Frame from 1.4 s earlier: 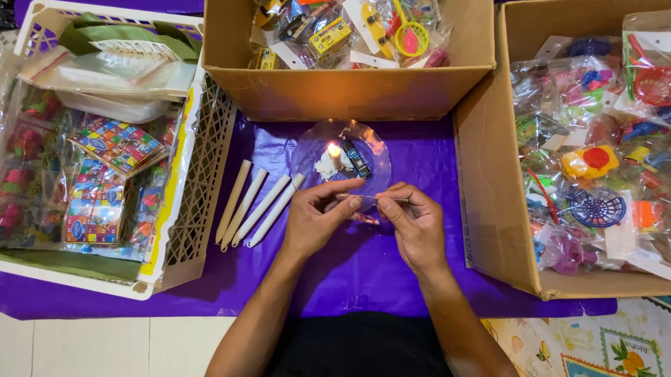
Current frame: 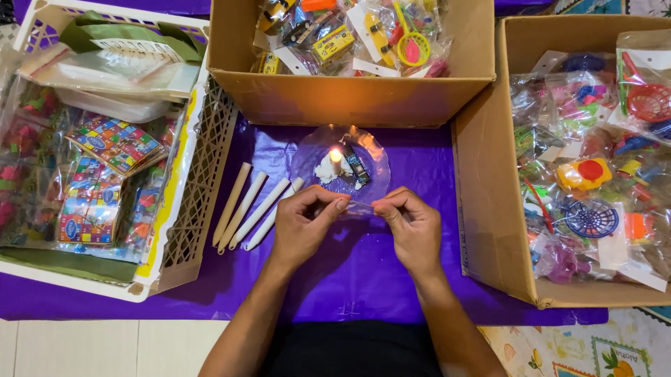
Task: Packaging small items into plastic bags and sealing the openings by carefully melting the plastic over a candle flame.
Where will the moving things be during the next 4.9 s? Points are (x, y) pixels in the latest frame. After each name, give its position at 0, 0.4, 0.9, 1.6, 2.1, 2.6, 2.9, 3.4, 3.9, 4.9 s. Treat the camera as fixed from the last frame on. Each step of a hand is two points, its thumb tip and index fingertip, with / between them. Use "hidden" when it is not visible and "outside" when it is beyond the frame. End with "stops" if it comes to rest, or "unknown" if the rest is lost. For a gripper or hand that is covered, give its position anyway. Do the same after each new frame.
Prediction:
small clear plastic bag of beads: (360, 210) (352, 205) (346, 203) (343, 196) (350, 192) (354, 192) (352, 191) (355, 189) (356, 186) (336, 178)
left hand: (347, 201)/(347, 197) (335, 187)/(337, 194) (331, 185)/(332, 188) (329, 182)/(327, 175) (333, 173)/(335, 172) (339, 173)/(338, 172) (337, 170)/(336, 169) (344, 169)/(342, 169) (344, 164)/(344, 170) (319, 162)/(321, 165)
right hand: (374, 203)/(373, 205) (372, 201)/(376, 178) (374, 195)/(374, 192) (367, 184)/(366, 183) (377, 182)/(376, 185) (382, 185)/(381, 188) (378, 186)/(377, 190) (382, 182)/(382, 185) (383, 179)/(382, 181) (360, 171)/(356, 171)

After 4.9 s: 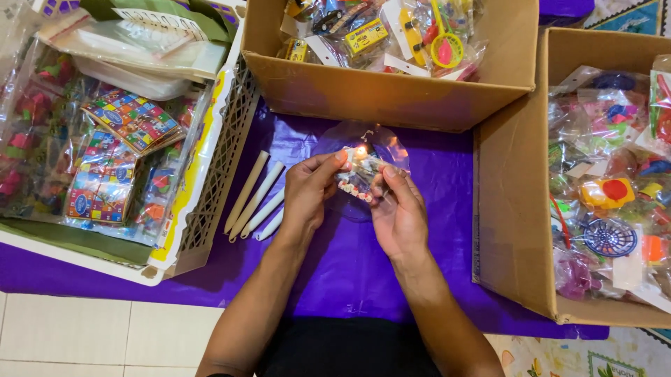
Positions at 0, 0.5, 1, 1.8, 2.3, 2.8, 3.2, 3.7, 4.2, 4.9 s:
small clear plastic bag of beads: (361, 176) (341, 174) (371, 181) (364, 173) (343, 169) (325, 169) (327, 168) (358, 172) (383, 175) (403, 218)
left hand: (345, 157)/(346, 161) (322, 153)/(324, 156) (350, 163)/(350, 163) (341, 156)/(342, 157) (319, 156)/(321, 157) (299, 156)/(303, 158) (302, 156)/(306, 158) (334, 157)/(335, 161) (358, 160)/(358, 161) (407, 224)/(401, 188)
right hand: (387, 171)/(382, 170) (367, 167)/(363, 164) (401, 185)/(397, 185) (396, 170)/(394, 172) (375, 165)/(372, 167) (355, 163)/(355, 166) (360, 165)/(358, 166) (388, 170)/(385, 170) (414, 177)/(410, 176) (431, 210)/(421, 212)

